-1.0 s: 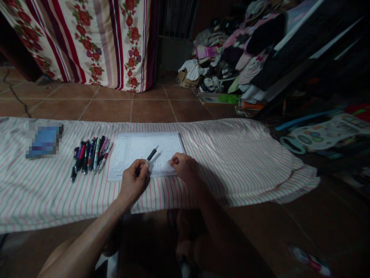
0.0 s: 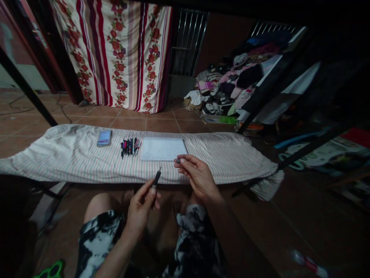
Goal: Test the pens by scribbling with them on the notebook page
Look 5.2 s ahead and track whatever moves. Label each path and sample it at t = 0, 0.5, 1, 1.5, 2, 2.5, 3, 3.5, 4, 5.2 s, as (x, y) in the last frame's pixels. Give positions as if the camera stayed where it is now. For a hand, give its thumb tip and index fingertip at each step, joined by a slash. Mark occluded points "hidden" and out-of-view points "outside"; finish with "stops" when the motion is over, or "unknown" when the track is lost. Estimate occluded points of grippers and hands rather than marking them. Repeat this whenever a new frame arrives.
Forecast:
grey pen with black grip: (154, 186) (152, 210) (156, 212) (161, 212) stops
small silver pen tip cone: (177, 161) (171, 178) (176, 187) (176, 193) (175, 192) (174, 194) (174, 195) stops
left hand: (157, 188)/(155, 178) (154, 212)/(156, 201) (158, 215)/(158, 206) (163, 219)/(161, 208) (163, 217)/(161, 208) (162, 216)/(161, 207) (164, 215)/(162, 207) (165, 215)/(164, 207) (165, 214)/(165, 206) (164, 213)/(166, 205)
right hand: (180, 160)/(178, 158) (171, 180)/(170, 174) (175, 189)/(173, 182) (176, 195)/(173, 187) (175, 193)/(172, 187) (175, 195)/(171, 188) (175, 195)/(172, 189) (174, 196)/(172, 189) (174, 197)/(171, 191) (175, 199)/(172, 194)

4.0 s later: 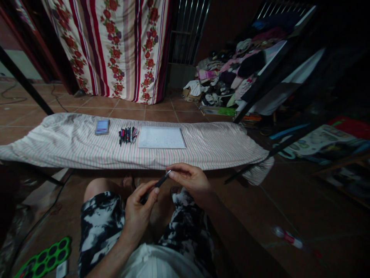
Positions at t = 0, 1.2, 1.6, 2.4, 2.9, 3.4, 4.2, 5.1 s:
left hand: (160, 189)/(160, 183) (159, 188)/(161, 183) (157, 189)/(161, 182) (157, 187)/(159, 182) (156, 188)/(158, 184) (156, 188)/(159, 183) (153, 191)/(159, 183) (153, 190)/(157, 184)
right hand: (168, 173)/(166, 169) (169, 176)/(167, 173) (168, 175)/(168, 174) (168, 169)/(165, 173) (168, 174)/(162, 171) (169, 176)/(165, 175) (167, 176)/(170, 183) unknown

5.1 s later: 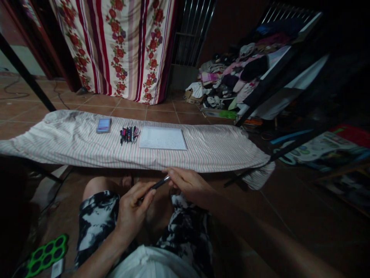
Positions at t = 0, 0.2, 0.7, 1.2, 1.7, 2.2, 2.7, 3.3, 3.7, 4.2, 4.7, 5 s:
left hand: (154, 190)/(158, 185) (155, 189)/(157, 184) (163, 189)/(164, 183) (161, 190)/(163, 184) (161, 192)/(164, 187) (155, 197)/(162, 188) (156, 194)/(161, 188) (158, 193)/(163, 187) (158, 195)/(163, 189) (158, 196)/(164, 190) (160, 194)/(164, 188) (164, 190)/(167, 184)

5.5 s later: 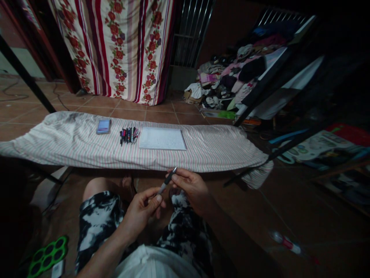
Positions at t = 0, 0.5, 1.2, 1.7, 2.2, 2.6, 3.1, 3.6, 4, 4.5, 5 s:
left hand: (166, 195)/(168, 190) (166, 195)/(166, 192) (166, 198)/(168, 199) (167, 196)/(169, 199) (165, 196)/(169, 199) (167, 196)/(169, 199) (164, 196)/(166, 196) stops

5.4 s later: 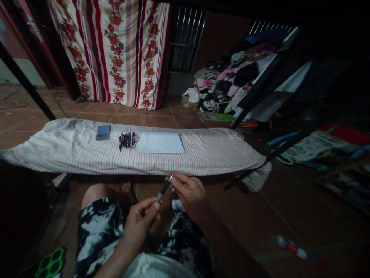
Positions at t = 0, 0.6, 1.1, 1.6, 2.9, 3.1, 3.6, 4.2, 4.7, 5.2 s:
grey pen with black grip: (160, 196) (161, 196) (160, 197) (160, 201) (165, 189) (165, 188) (163, 189) (163, 190) stops
left hand: (162, 203)/(164, 203) (163, 202)/(165, 203) (162, 204)/(164, 206) (161, 208)/(165, 212) (169, 194)/(171, 204) (169, 193)/(169, 199) (166, 193)/(167, 205) (164, 193)/(168, 202) stops
right hand: (171, 178)/(166, 175) (170, 178)/(166, 177) (170, 180)/(166, 177) (168, 190)/(164, 181) (168, 182)/(165, 179) (167, 180)/(165, 179) (166, 181)/(163, 179) (170, 176)/(164, 174) stops

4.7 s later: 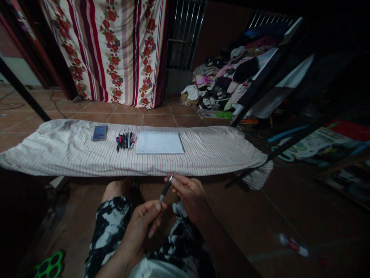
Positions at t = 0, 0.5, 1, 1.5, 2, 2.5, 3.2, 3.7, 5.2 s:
small silver pen tip cone: (171, 178) (172, 178) (170, 178) (170, 178) (169, 178) (169, 178) (169, 178) (168, 178) (163, 175)
left hand: (162, 201)/(167, 209) (162, 202)/(166, 209) (163, 202)/(164, 205) (162, 201)/(162, 199) (162, 203)/(163, 204) (160, 203)/(165, 207) (160, 203)/(163, 202) (159, 203)/(161, 209) (159, 196)/(161, 203)
right hand: (170, 178)/(167, 176) (170, 178)/(166, 177) (170, 177)/(166, 176) (169, 178)/(166, 175) (169, 178)/(164, 178) (168, 178)/(162, 178) (168, 178)/(163, 178) (166, 177)/(162, 179) (160, 196)/(153, 185)

